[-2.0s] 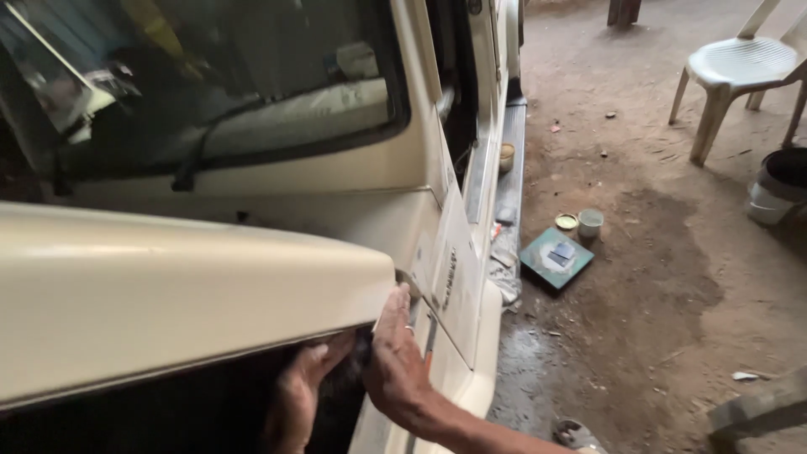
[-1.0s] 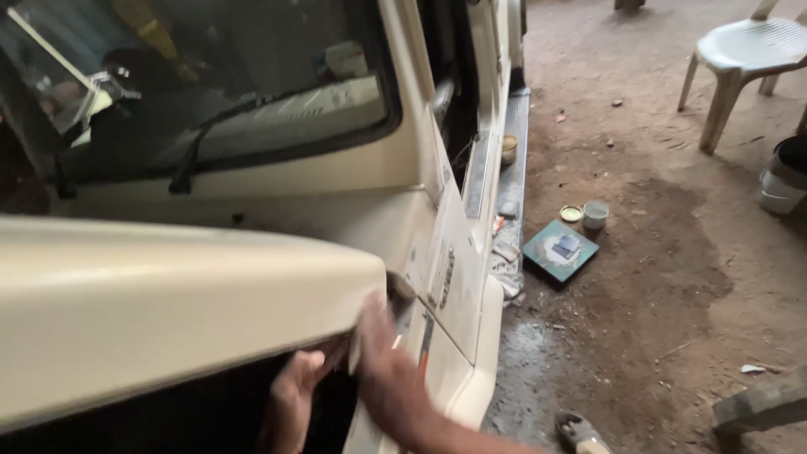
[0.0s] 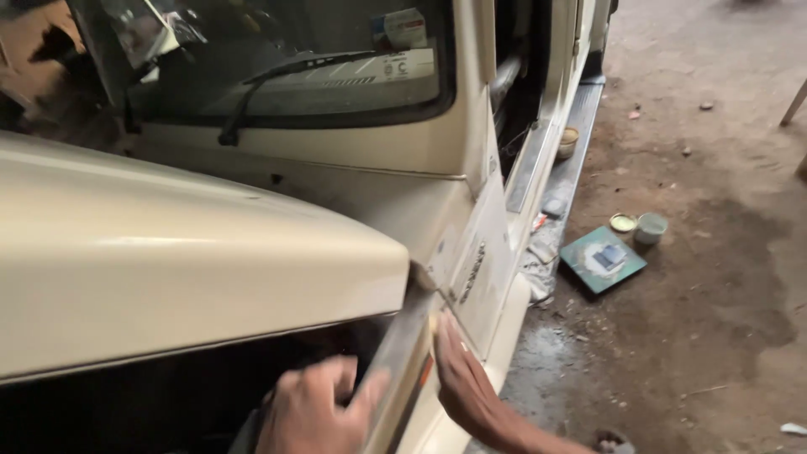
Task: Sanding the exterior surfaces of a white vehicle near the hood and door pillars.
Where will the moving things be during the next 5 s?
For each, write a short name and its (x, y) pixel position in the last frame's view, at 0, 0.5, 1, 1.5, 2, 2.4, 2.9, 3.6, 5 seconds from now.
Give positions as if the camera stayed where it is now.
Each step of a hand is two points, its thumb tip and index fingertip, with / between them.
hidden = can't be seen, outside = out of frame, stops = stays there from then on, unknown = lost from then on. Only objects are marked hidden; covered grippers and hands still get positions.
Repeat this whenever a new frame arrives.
yellow sandpaper piece: (434, 324) (567, 388) (556, 382) (377, 320) (409, 374) (453, 308) (376, 224) (355, 242) (446, 260)
left hand: (357, 371)/(345, 364) (435, 287)/(422, 226) (379, 312)/(367, 339) (341, 341)/(329, 349) (366, 310)/(343, 322) (329, 294)/(322, 297) (368, 282)/(349, 258) (358, 301)/(340, 265) (357, 284)/(353, 270)
right hand: (448, 355)/(445, 327) (602, 396)/(567, 365) (564, 364)/(551, 356) (376, 336)/(362, 331) (420, 383)/(401, 368) (455, 299)/(455, 282) (382, 242)/(368, 215) (372, 268)/(373, 238) (456, 283)/(448, 272)

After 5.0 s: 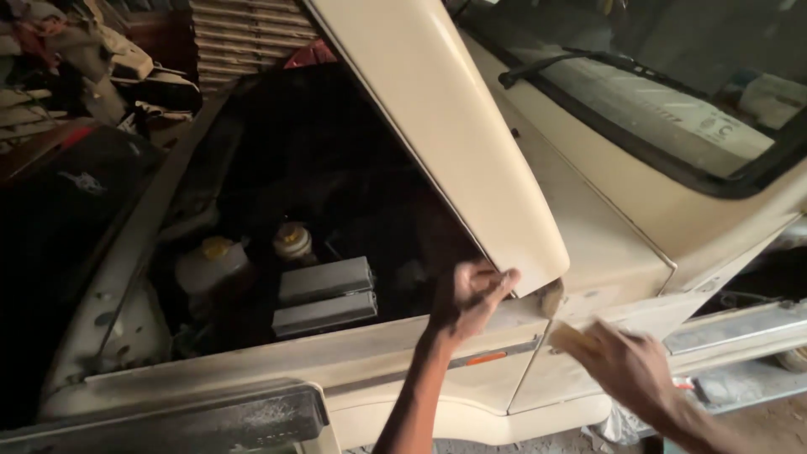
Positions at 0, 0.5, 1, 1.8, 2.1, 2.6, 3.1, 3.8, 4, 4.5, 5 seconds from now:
yellow sandpaper piece: (569, 338) (577, 391) (586, 447) (493, 288) (493, 298) (503, 298) (496, 297) (501, 298) (498, 292) (502, 295) (483, 290)
left hand: (505, 278)/(509, 267) (540, 297)/(521, 280) (563, 294)/(539, 281) (518, 259)/(506, 266) (508, 260)/(499, 264) (491, 257)/(485, 260) (483, 253)/(482, 255) (492, 253)/(489, 254) (497, 256)/(492, 261) (493, 253)/(488, 250) (498, 260)/(487, 276)

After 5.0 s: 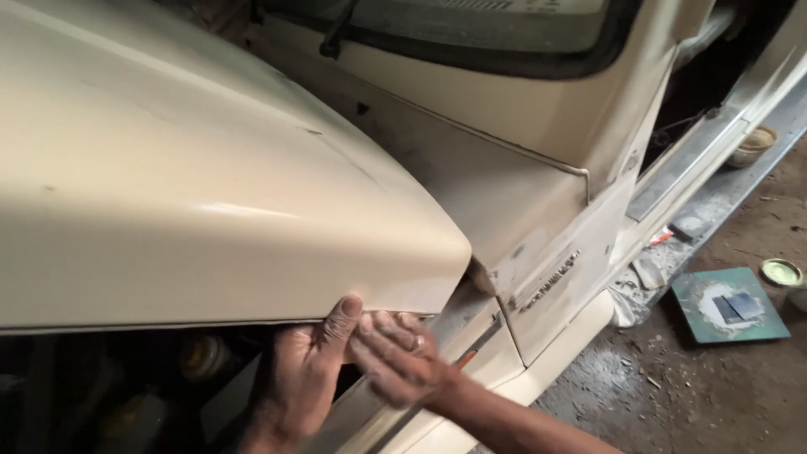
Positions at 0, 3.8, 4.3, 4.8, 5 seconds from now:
yellow sandpaper piece: (376, 323) hidden hidden hidden (530, 263)
left hand: (352, 303)/(359, 318) (516, 428)/(468, 386) (541, 294)/(483, 274) (466, 233)/(441, 257) (449, 225)/(420, 230)

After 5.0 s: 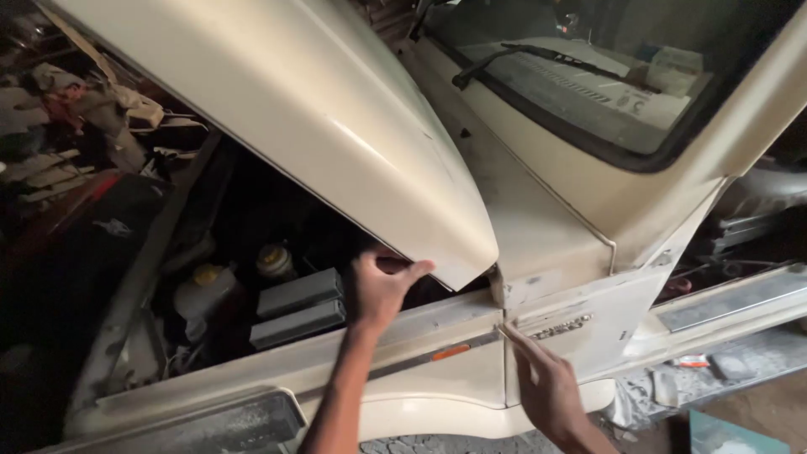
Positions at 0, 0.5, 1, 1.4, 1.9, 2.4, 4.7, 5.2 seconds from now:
yellow sandpaper piece: (508, 330) (412, 290) (424, 278) (436, 288) (429, 293) (420, 293) hidden outside
left hand: (435, 264)/(415, 258) (393, 240)/(389, 251) (399, 248)/(394, 252) (402, 252)/(399, 265) (405, 250)/(404, 260) (398, 252)/(398, 269) (491, 350)/(524, 311) (448, 290)/(454, 234)
right hand: (514, 362)/(507, 330) (423, 311)/(413, 287) (412, 302)/(399, 283) (417, 326)/(412, 301) (410, 315)/(404, 299) (412, 317)/(407, 298) unknown

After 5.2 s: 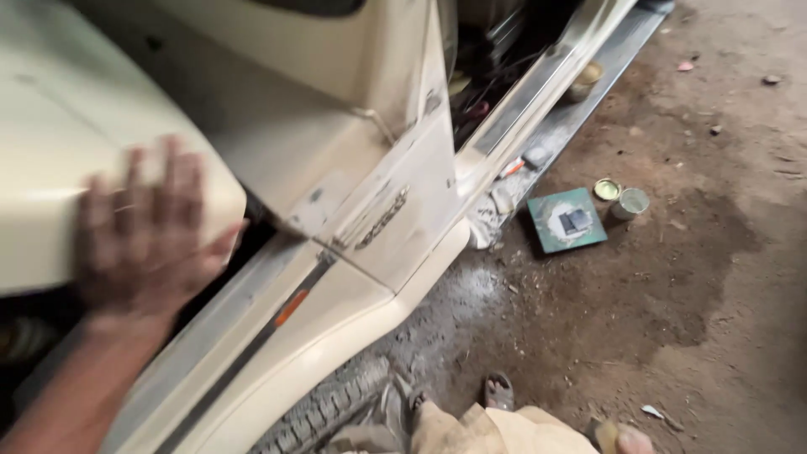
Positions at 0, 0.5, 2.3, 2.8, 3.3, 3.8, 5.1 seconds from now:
yellow sandpaper piece: (607, 436) (596, 450) (359, 309) (279, 306) (133, 301) hidden (92, 293)
left hand: (231, 220)/(179, 146) (328, 257)/(323, 240) (106, 254)/(116, 255) (33, 241)/(137, 212) (49, 248)/(149, 220) (91, 236)/(160, 216) (93, 237)/(162, 209)
right hand: (620, 446)/(614, 430) (610, 440)/(600, 428) (344, 334)/(358, 296) (115, 304)/(165, 262) (132, 323)/(165, 270) (123, 318)/(143, 274) (119, 327)/(153, 267)

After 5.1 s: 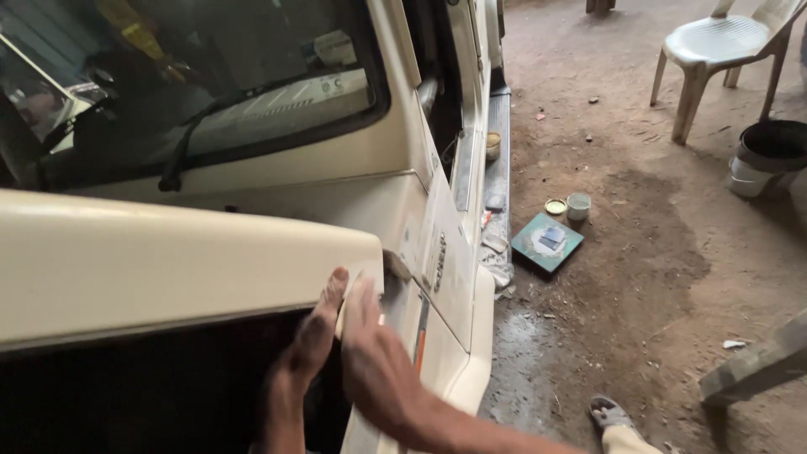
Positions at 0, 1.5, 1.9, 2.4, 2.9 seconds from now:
yellow sandpaper piece: (343, 318) (356, 309) (365, 304) (364, 300) (362, 295)
left hand: (335, 273)/(343, 263) (334, 275)/(353, 272) (339, 280)/(346, 276) (341, 280)/(355, 277) (344, 257)/(355, 250)
right hand: (373, 330)/(376, 279) (373, 324)/(364, 278) (378, 314)/(377, 303) (381, 314)/(384, 272) (378, 304)/(369, 264)

